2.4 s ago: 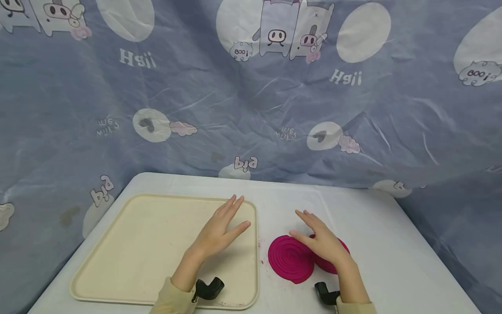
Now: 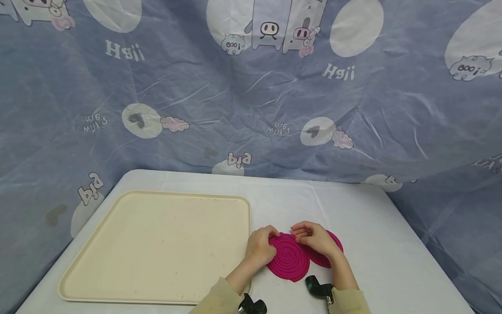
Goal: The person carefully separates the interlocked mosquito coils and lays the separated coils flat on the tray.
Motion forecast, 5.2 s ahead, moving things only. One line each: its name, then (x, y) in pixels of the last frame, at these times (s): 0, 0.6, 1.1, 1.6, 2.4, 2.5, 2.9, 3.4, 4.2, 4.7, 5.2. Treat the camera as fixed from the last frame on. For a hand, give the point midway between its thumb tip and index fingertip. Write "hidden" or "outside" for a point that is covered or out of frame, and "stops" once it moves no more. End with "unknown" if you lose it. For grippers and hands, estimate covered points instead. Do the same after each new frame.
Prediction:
magenta spiral mosquito coil: (288, 256) (287, 255) (277, 248) (271, 220) (263, 216) (263, 214) (262, 212) (260, 209) (262, 215) (263, 217) (266, 218)
magenta spiral mosquito coil: (288, 256) (287, 255) (277, 248) (271, 220) (263, 216) (263, 214) (263, 212) (262, 209) (263, 215) (265, 217) (268, 218)
left hand: (279, 243) (280, 235) (274, 225) (265, 214) (259, 210) (259, 210) (262, 209) (264, 211) (266, 211) (267, 213) (269, 216)
right hand: (300, 235) (298, 234) (297, 229) (293, 204) (281, 209) (280, 208) (275, 206) (275, 206) (272, 214) stops

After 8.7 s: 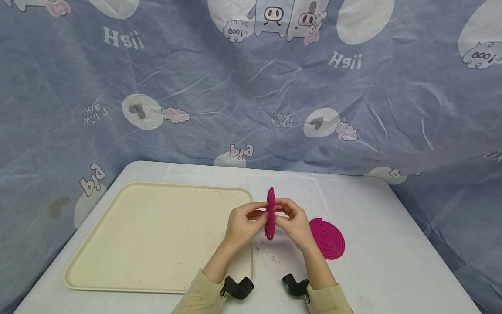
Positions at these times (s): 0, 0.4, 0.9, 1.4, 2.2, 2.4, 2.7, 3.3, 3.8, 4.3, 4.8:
magenta spiral mosquito coil: (271, 214) (270, 214) (271, 214) (271, 214) (271, 216) (272, 217) (274, 216) (277, 221) (277, 221) (278, 224) (277, 219)

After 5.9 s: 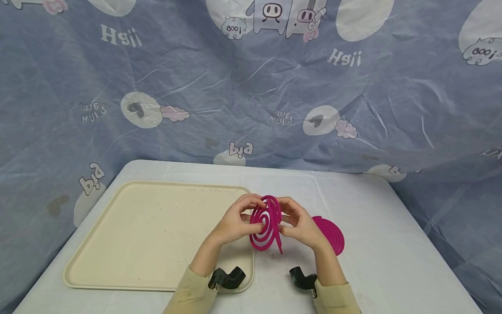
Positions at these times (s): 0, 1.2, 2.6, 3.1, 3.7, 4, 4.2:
magenta spiral mosquito coil: (264, 223) (249, 226) (249, 211) (252, 198) (247, 230) (251, 219) (253, 213)
magenta spiral mosquito coil: (275, 223) (278, 235) (278, 209) (278, 197) (277, 232) (277, 222) (275, 217)
left hand: (269, 216) (252, 213) (251, 204) (250, 192) (253, 224) (256, 212) (255, 206)
right hand: (280, 215) (282, 219) (292, 200) (296, 191) (289, 218) (291, 209) (290, 204)

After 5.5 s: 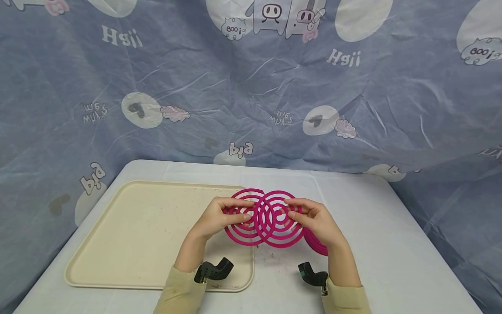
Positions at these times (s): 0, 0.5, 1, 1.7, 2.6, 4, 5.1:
magenta spiral mosquito coil: (248, 217) (248, 195) (244, 209) (242, 195) (244, 201) (205, 187) (186, 200)
magenta spiral mosquito coil: (280, 219) (282, 195) (280, 211) (283, 198) (289, 201) (269, 194) (231, 200)
left hand: (256, 210) (252, 192) (251, 201) (243, 189) (240, 191) (200, 174) (185, 192)
right hand: (293, 210) (300, 190) (291, 202) (297, 192) (301, 195) (289, 193) (252, 193)

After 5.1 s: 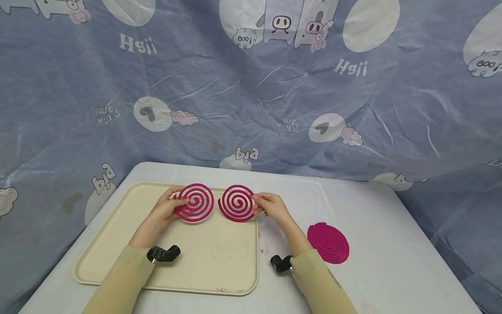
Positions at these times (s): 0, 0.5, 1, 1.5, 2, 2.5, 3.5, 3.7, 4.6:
interlocked magenta mosquito coil pair: (328, 242) (328, 242) (328, 242) (328, 242) (328, 242) (332, 243) (332, 243) (331, 243) (309, 212)
left hand: (192, 194) (191, 197) (189, 189) (251, 197) (314, 226) (325, 237) (326, 240) (326, 240) (302, 207)
right hand: (258, 197) (260, 200) (276, 197) (333, 205) (349, 215) (355, 225) (353, 233) (351, 232) (330, 210)

